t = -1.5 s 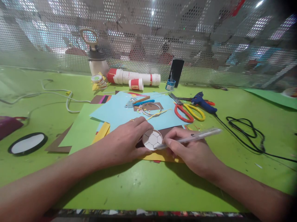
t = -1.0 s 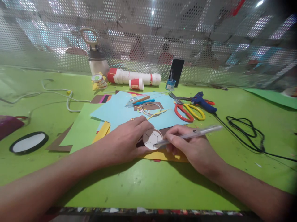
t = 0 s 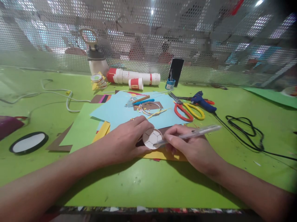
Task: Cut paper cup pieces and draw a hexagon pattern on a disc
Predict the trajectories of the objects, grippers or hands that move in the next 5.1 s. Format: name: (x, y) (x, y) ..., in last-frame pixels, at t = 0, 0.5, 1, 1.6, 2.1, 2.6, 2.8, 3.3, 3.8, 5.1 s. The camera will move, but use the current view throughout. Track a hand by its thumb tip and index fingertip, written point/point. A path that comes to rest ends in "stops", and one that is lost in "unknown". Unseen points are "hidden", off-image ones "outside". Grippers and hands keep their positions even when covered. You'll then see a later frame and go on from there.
white disc with hexagon pattern: (152, 139) (152, 139) (153, 139) (151, 137) (149, 137) (149, 136) (147, 134) (137, 117) (118, 95) (140, 121)
translucent white pen: (187, 136) (186, 138) (201, 124) (200, 120) (186, 126) (185, 129) (185, 128) (195, 117) (191, 118) (179, 121)
left hand: (152, 147)/(153, 135) (150, 146)/(153, 134) (152, 147)/(152, 135) (151, 145)/(150, 131) (152, 147)/(150, 129) (151, 144)/(150, 131) (151, 141)/(147, 127) (142, 123)/(141, 109) (128, 99)/(118, 88) (144, 127)/(145, 105)
right hand: (165, 136)/(166, 144) (164, 140)/(166, 147) (181, 118)/(175, 125) (180, 111)/(174, 111) (169, 123)/(167, 117) (168, 126)/(166, 119) (169, 125)/(166, 118) (180, 111)/(178, 106) (179, 113)/(176, 106) (171, 122)/(168, 112)

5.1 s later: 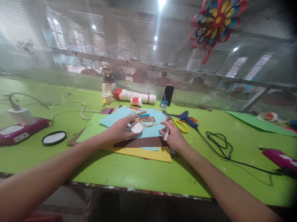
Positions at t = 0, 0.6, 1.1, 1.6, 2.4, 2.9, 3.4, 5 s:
white disc with hexagon pattern: (136, 128) (137, 129) (136, 130) (116, 110) (80, 124) (78, 125) stops
translucent white pen: (167, 131) (166, 131) (166, 131) (165, 131) (163, 133) (164, 138) (161, 150) (162, 147)
left hand: (139, 133)/(141, 118) (138, 134)/(141, 122) (137, 136)/(141, 124) (119, 115)/(118, 103) (83, 124)/(84, 120) (120, 133)/(126, 130) (143, 147)/(148, 139) (144, 149)/(152, 151)
right hand: (161, 132)/(159, 125) (159, 132)/(159, 125) (157, 130)/(158, 126) (157, 129)/(157, 126) (156, 130)/(157, 127) (154, 142)/(153, 133) (163, 155)/(154, 151) (163, 148)/(157, 147)

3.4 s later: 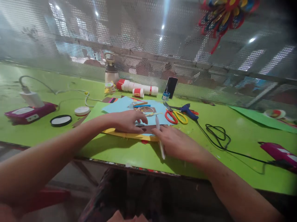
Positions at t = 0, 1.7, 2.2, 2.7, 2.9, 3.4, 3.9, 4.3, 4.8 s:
translucent white pen: (160, 137) (161, 134) (163, 132) (164, 131) (164, 131) (164, 132) (163, 132) (164, 135) (159, 133)
stack of colored paper sheets: (140, 121) (139, 117) (139, 118) (138, 118) (138, 119) (138, 118) (137, 119) (136, 120) (130, 117)
left hand: (142, 132)/(147, 126) (143, 135)/(151, 136) unknown
right hand: (161, 141)/(153, 137) (161, 135)/(156, 134) (160, 131)/(159, 132) (160, 131)/(158, 131) (160, 131)/(158, 131) (158, 132)/(158, 131) (157, 132)/(158, 131) (156, 138)/(156, 135) (150, 132)/(151, 133)

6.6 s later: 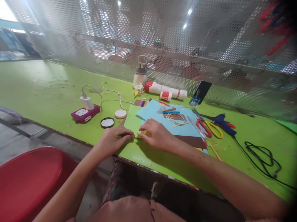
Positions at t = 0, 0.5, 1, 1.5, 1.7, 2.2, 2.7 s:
left hand: (130, 135)/(133, 134) (128, 134)/(131, 132) (124, 133)/(126, 132) (129, 130)/(129, 137) (132, 131)/(129, 136) (132, 127)/(129, 127) (131, 126)/(131, 129)
right hand: (140, 134)/(140, 131) (135, 135)/(136, 135) (137, 132)/(139, 137) (150, 131)/(149, 135) (151, 132)/(150, 136) (152, 132)/(151, 137) (137, 132)/(138, 134)

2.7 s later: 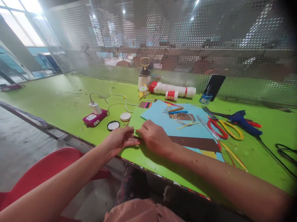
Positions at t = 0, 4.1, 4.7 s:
scissors with red and yellow handles: (220, 125) (152, 197) (152, 196)
light green paper sheet: (137, 118) (138, 134) (138, 135)
left hand: (134, 129)/(134, 131) (139, 149)/(141, 152) (139, 150)/(141, 152)
right hand: (141, 134)/(141, 136) (152, 192)/(145, 197) (141, 187)/(140, 192)

